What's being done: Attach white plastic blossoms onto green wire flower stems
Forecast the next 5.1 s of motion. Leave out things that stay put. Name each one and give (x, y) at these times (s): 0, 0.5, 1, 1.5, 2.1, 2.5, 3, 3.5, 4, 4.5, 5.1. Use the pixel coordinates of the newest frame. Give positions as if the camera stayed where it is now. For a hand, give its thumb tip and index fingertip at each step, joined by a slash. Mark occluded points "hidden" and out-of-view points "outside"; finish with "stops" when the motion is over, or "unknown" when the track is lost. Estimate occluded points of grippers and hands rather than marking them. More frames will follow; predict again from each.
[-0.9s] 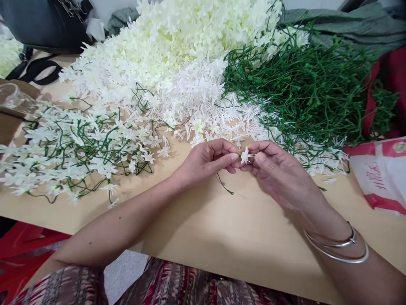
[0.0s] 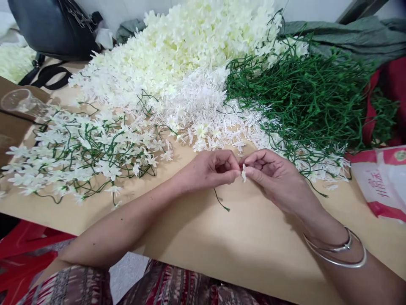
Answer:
green wire stem: (216, 191) (205, 186) (205, 186) (205, 186) (205, 186) (205, 186) (205, 186) (230, 179) (218, 187) (217, 193) (217, 196)
white plastic blossom: (244, 174) (236, 186) (236, 186) (236, 186) (236, 186) (236, 186) (236, 186) (248, 179) (231, 203) (229, 207) (229, 210)
white plastic blossom: hidden hidden hidden (239, 149) (246, 159) (248, 164) (259, 155) (256, 162) (247, 174) (242, 177) (239, 179)
left hand: (241, 177)/(237, 179) (223, 158)/(226, 158) (217, 138)/(217, 138) (242, 149)/(238, 144) (247, 162)/(246, 158) (248, 165)/(251, 160) (244, 182)/(244, 178) (236, 215)/(230, 216) (238, 173)/(237, 167) (242, 179)/(237, 174) (244, 181)/(234, 173)
right hand: (242, 167)/(246, 164) (245, 164)/(239, 160) (266, 155)/(258, 154) (257, 155)/(259, 150) (248, 163)/(251, 163) (244, 167)/(256, 158) (260, 154)/(262, 156) (256, 159)/(258, 160) (244, 170)/(247, 169) (240, 174)/(248, 173) (237, 177)/(243, 176)

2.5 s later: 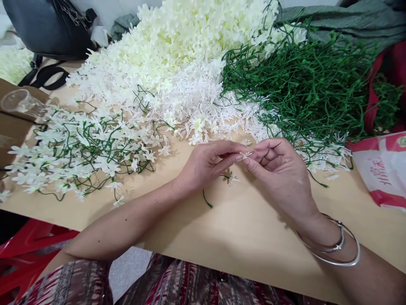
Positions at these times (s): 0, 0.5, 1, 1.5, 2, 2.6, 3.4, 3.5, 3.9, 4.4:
green wire stem: (204, 193) (204, 193) (227, 173) (214, 181) (214, 186) (214, 189) stops
white plastic blossom: (233, 178) (233, 178) (245, 172) (229, 196) (226, 200) (227, 203) (223, 203) stops
white plastic blossom: (245, 156) (255, 147) (253, 154) (244, 166) (239, 169) (236, 171) (238, 169) (238, 168) (236, 168) (235, 161)
left hand: (245, 157)/(248, 152) (240, 173)/(240, 170) (234, 208)/(228, 208) (234, 165)/(233, 160) (238, 171)/(233, 167) (240, 173)/(230, 166) (239, 170)/(232, 169) (239, 168)/(231, 170) (237, 167)/(230, 171) (236, 165)/(227, 167)
right hand: (240, 159)/(252, 150) (256, 145)/(258, 148) (253, 150)/(255, 151) (240, 162)/(243, 161) (237, 167)/(244, 165) (234, 170)/(240, 168) (233, 168)/(244, 163) (231, 168)/(244, 163) (229, 166)/(242, 167) (239, 159)/(241, 154)

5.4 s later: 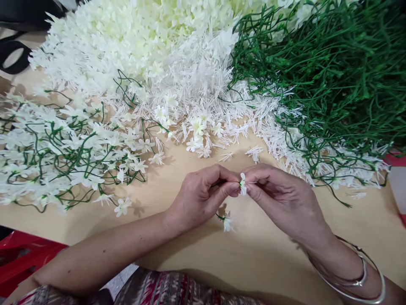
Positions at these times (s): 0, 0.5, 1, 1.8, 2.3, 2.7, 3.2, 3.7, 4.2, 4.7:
green wire stem: (218, 214) (209, 226) hidden hidden hidden hidden hidden hidden hidden hidden
white plastic blossom: (228, 225) (221, 235) hidden hidden hidden hidden hidden hidden hidden hidden
white plastic blossom: (243, 184) (236, 192) hidden hidden hidden hidden hidden hidden hidden hidden
white plastic blossom: hidden hidden hidden (240, 168) (247, 179) (243, 175) (241, 178) (244, 178) (231, 173) (244, 180)
left hand: (242, 186)/(237, 188) (230, 197)/(224, 197) (117, 163)/(123, 157) (239, 169)/(231, 166) (236, 166)/(234, 153) (242, 176)/(239, 171) (251, 180)/(234, 175) (247, 180)/(246, 176) (248, 181)/(230, 175) (251, 189)/(237, 175)
right hand: (242, 185)/(241, 191) (246, 182)/(248, 177) (242, 187)/(242, 183) (244, 183)/(246, 176) (247, 175)/(252, 171) (252, 172)/(255, 171) (244, 180)/(246, 186) (245, 181)/(248, 188) (245, 182)/(244, 186) (240, 184)/(242, 178)

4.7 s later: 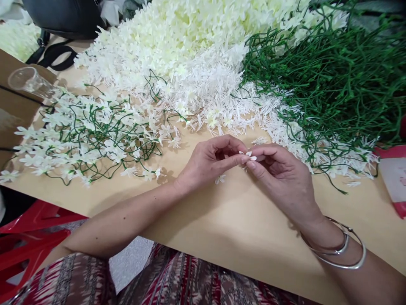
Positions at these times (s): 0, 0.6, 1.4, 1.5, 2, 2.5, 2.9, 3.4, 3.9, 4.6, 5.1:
white plastic blossom: (250, 157) (249, 158) (248, 170) (250, 170) (255, 158) (252, 155) (240, 143) (229, 133) (250, 152) (254, 152) (254, 161)
left hand: (257, 157)/(244, 154) (259, 156)/(240, 157) (271, 170)/(245, 169) (271, 169)/(249, 170) (264, 155)/(245, 160) (259, 152)/(241, 157) (243, 138)/(227, 146) (227, 129)/(219, 137) (252, 149)/(238, 152) (260, 158)/(249, 152) (256, 167)/(254, 160)
right hand: (247, 162)/(248, 156) (250, 157)/(251, 158) (247, 168)/(250, 166) (251, 168)/(255, 168) (255, 164)/(262, 151) (261, 161)/(263, 161) (284, 143)/(287, 135) (249, 158)/(246, 161) (256, 160)/(260, 160) (253, 159)/(250, 162) (258, 158)/(257, 157)

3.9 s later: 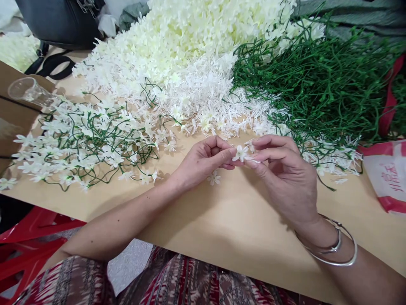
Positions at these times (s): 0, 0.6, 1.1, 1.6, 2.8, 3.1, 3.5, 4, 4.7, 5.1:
white plastic blossom: (241, 153) (245, 153) (245, 162) hidden (246, 150) (244, 153) (248, 149) (255, 115) (249, 135) (279, 145)
green wire stem: hidden hidden hidden hidden hidden hidden (244, 77) (222, 128) (223, 149) (210, 171)
left hand: (242, 151)/(231, 155) (250, 159)/(241, 153) (247, 168)/(246, 161) (218, 166)/(218, 164) (228, 111)/(234, 103) (241, 106)/(238, 105) (260, 38)/(239, 71) (219, 109)/(217, 126) (233, 152)/(240, 131) (227, 142)/(225, 146)
right hand: (247, 161)/(250, 161) (245, 161)/(242, 163) (250, 160)/(248, 158) unknown

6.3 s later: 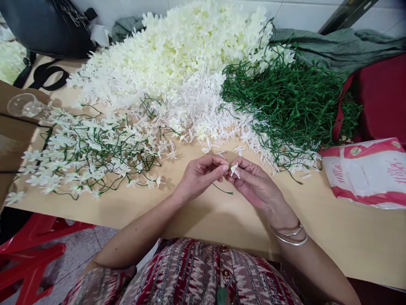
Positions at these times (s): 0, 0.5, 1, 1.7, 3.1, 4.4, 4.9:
white plastic blossom: (235, 170) (233, 170) (230, 169) (231, 165) (222, 199) stops
green wire stem: (218, 186) (216, 185) (217, 185) (219, 184) (201, 209) stops
left hand: (235, 168)/(229, 170) (231, 169)/(229, 172) (230, 170)/(227, 171) (228, 168)/(227, 168) (218, 174)/(218, 170) (231, 158)/(231, 154) (232, 166)/(233, 159)
right hand: (232, 168)/(232, 168) (230, 169)/(230, 170) (228, 167)/(230, 166) (231, 171)/(235, 165) (224, 159)/(223, 161) (233, 160)/(232, 160) (230, 161)/(235, 154)

